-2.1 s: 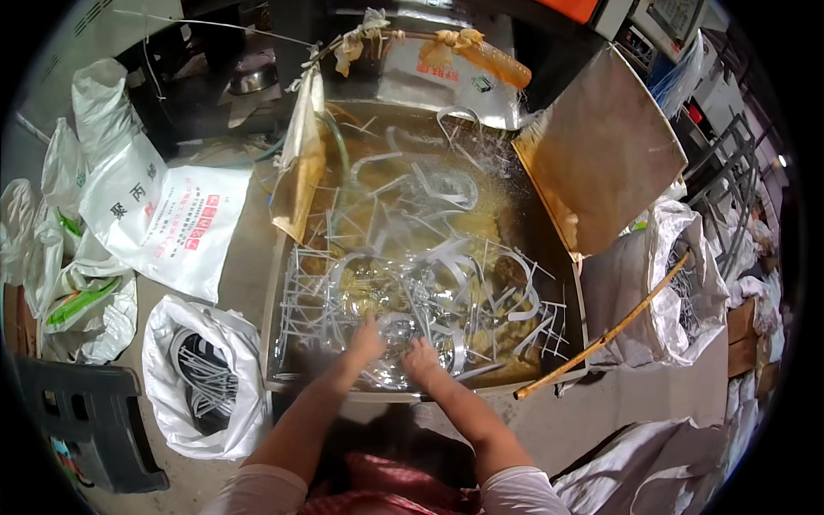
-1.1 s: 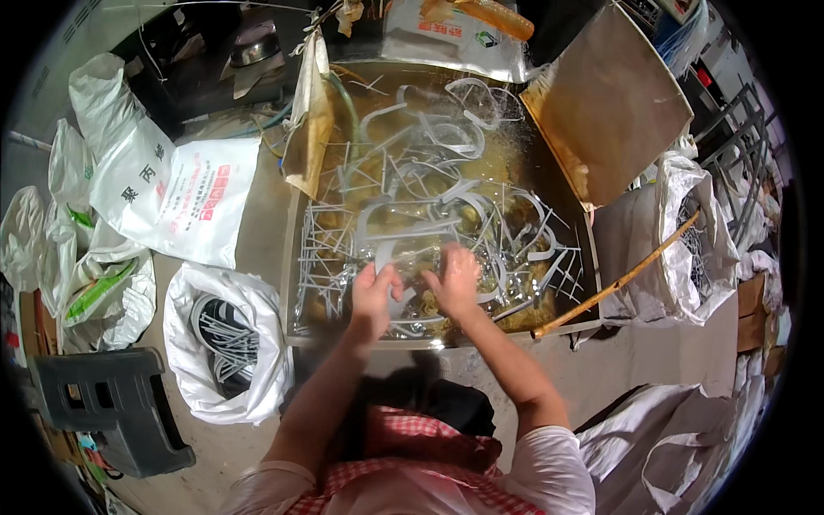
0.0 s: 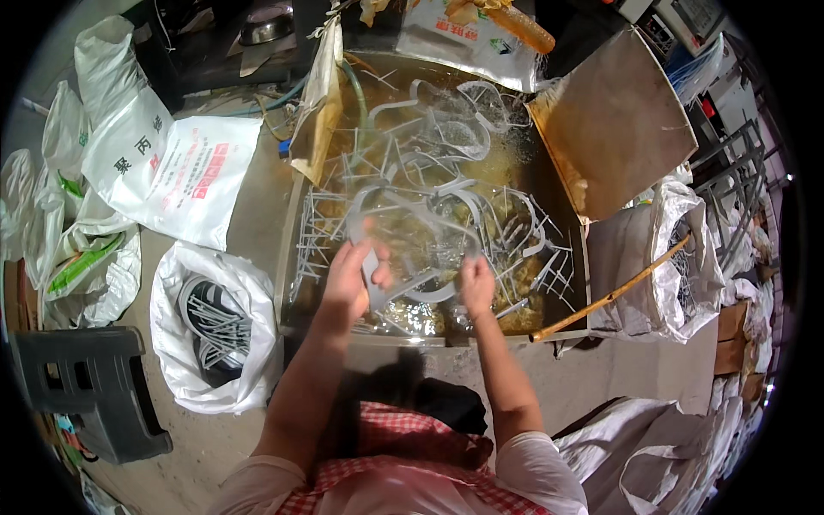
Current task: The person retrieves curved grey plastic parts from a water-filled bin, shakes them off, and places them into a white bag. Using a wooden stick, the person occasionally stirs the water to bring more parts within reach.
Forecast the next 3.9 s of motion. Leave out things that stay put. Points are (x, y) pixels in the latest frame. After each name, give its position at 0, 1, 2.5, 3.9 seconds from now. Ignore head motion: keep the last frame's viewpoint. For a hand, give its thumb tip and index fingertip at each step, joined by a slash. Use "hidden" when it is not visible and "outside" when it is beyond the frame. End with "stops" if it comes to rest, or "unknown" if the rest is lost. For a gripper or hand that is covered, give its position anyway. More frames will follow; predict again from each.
bunch of curved grey plastic handles: (367, 232) (362, 226) (318, 216) (381, 283)
long wooden stick: (618, 292) (618, 292) (618, 292) (659, 343)
left hand: (358, 238)/(365, 220) (403, 274)/(401, 263) (362, 240)/(361, 220) (401, 280)/(406, 264)
right hand: (461, 263)/(461, 264) (508, 223)/(504, 229) (450, 271)/(455, 272) (584, 343)/(600, 337)

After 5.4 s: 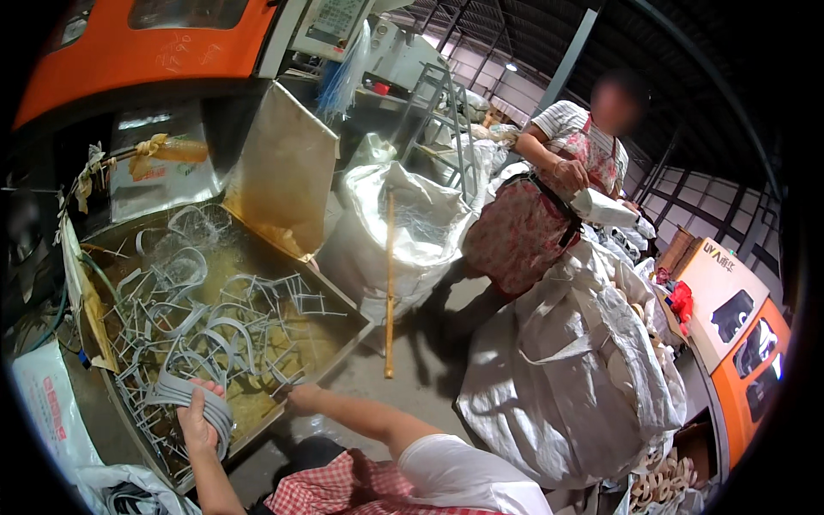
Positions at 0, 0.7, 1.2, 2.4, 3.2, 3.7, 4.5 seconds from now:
bunch of curved grey plastic handles: (196, 402) (189, 397) (161, 403) (165, 379) (153, 398) (151, 392) (154, 384)
left hand: (196, 388)/(197, 382) (212, 388)/(210, 379) (189, 392)/(187, 382) (192, 385)/(197, 375) (168, 392)/(186, 373) (177, 385)/(195, 373) (180, 410)/(196, 405)
right hand: (295, 407)/(299, 405) (305, 407)/(308, 402) (283, 402)/(290, 389) (221, 328)/(221, 321) (222, 314)/(222, 307) (230, 288)/(229, 280) (173, 336)/(161, 341)

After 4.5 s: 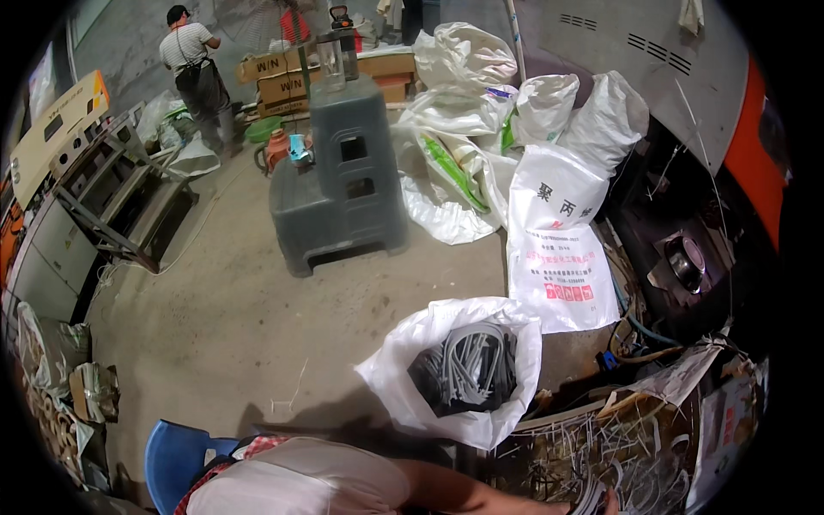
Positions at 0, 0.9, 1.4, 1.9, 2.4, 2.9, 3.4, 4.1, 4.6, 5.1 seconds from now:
bunch of curved grey plastic handles: (590, 497) (588, 502) (584, 511) (587, 513) (604, 502) (611, 492) (621, 484) (617, 452) (628, 486) (563, 395)
left hand: outside outside outside (592, 485)/(595, 446) outside/(604, 456) (585, 500)/(605, 459) (586, 497)/(602, 463) (581, 475)/(586, 460) (598, 494)/(620, 437) (518, 399)/(528, 351)
right hand: (607, 506)/(609, 491) (601, 509)/(604, 489) (592, 511)/(591, 501) (606, 514)/(618, 504) (613, 513)/(618, 507) outside/(609, 510) outside/(623, 506) outside/(578, 514) outside (566, 436)/(580, 426)

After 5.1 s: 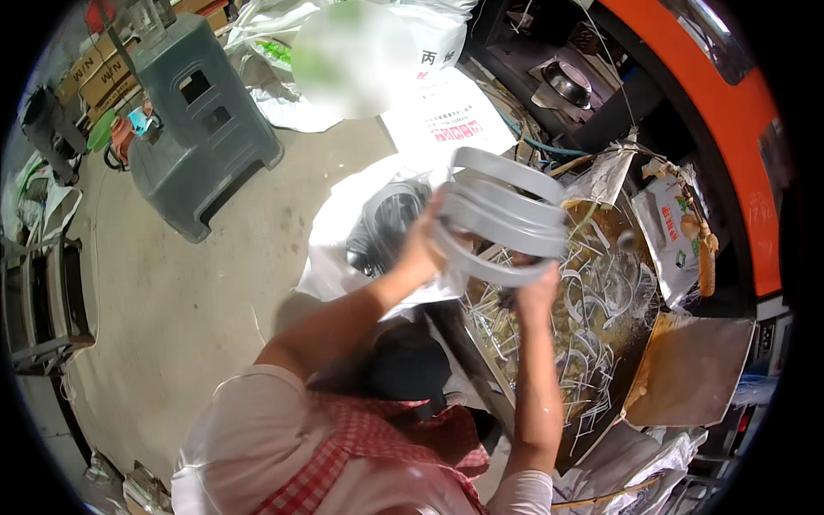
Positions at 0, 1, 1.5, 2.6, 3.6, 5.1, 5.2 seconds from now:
bunch of curved grey plastic handles: (502, 221) (400, 244) (400, 232) stops
bunch of curved grey plastic handles: hidden hidden (530, 332) (523, 309) (537, 306) (549, 295) (552, 298)
left hand: (462, 240)/(449, 192) (424, 229)/(429, 225) (542, 325)/(546, 308) (534, 297)/(530, 294) (549, 337)/(548, 330) (553, 328)/(558, 314) (553, 326)/(559, 307)
right hand: (524, 257)/(531, 244) (488, 275)/(497, 264) (508, 337)/(518, 335) (517, 350)/(519, 342) (592, 345)/(588, 343) (568, 335)/(564, 327) (578, 338)/(569, 336)

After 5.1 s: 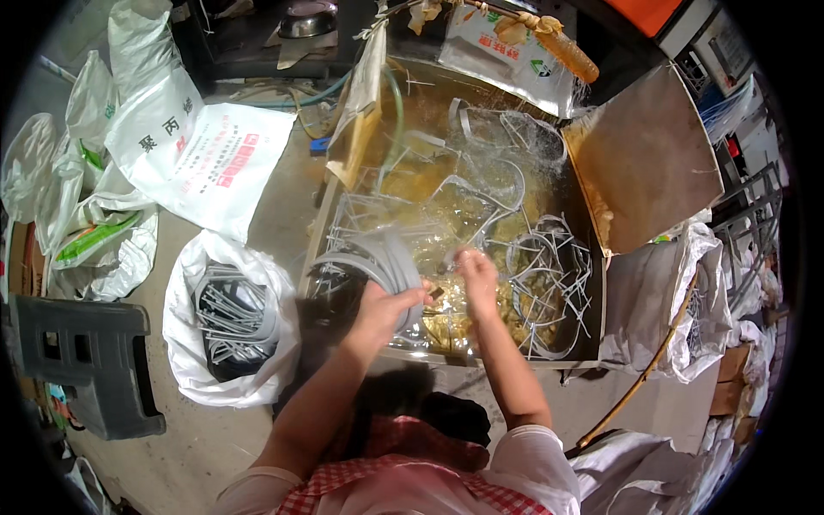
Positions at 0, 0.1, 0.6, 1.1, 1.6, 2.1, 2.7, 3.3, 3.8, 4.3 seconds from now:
bunch of curved grey plastic handles: (384, 261) (388, 264) (391, 275) (387, 253) (374, 258) (418, 270) (439, 265) (425, 274) (439, 280) (481, 300)
left hand: (417, 292)/(416, 268) (412, 294)/(410, 261) (397, 317)/(411, 282) (415, 301)/(411, 287) (426, 274)/(421, 270) (422, 270)/(438, 265) (463, 323)/(468, 296) (444, 289)/(451, 268) (476, 332)/(489, 303) (480, 362)/(488, 354)
right hand: (463, 262)/(456, 253) (486, 245)/(477, 247) (488, 237)/(470, 237) (509, 238)/(508, 227) (492, 277)/(491, 268) (480, 310)/(468, 300) (561, 264)/(547, 264) (453, 321)/(471, 289) (491, 271)/(496, 233) (482, 271)/(472, 257)

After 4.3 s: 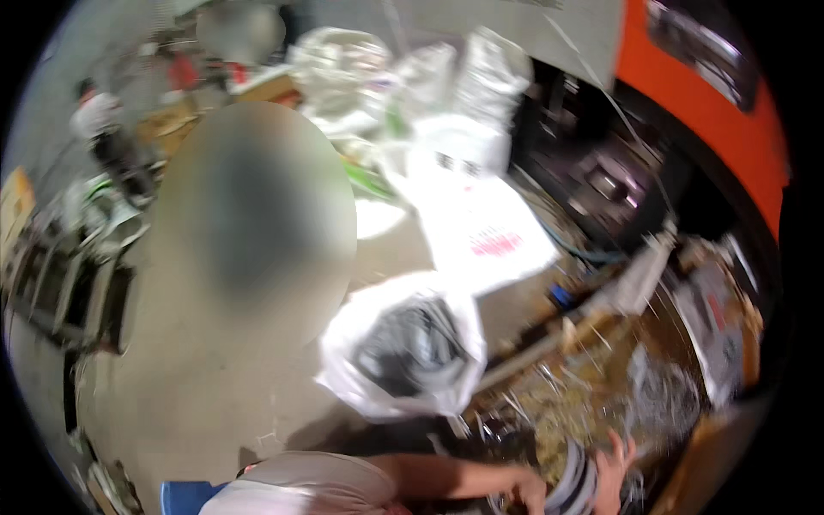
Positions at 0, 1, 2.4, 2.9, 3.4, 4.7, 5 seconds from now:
bunch of curved grey plastic handles: (573, 479) (602, 440) (596, 410) (562, 394) (424, 322) (410, 341) (392, 343)
left hand: outside (576, 428)/(565, 387) (563, 412)/(564, 374) (494, 400)/(486, 337) (354, 345)/(355, 298) (307, 322)/(309, 309) (267, 297)/(266, 277)
right hand: (591, 462)/(595, 447) (619, 438)/(628, 430) (586, 463)/(628, 438) (565, 411)/(573, 401) (439, 347)/(449, 342) (373, 368)/(390, 369) (377, 337)/(394, 333)

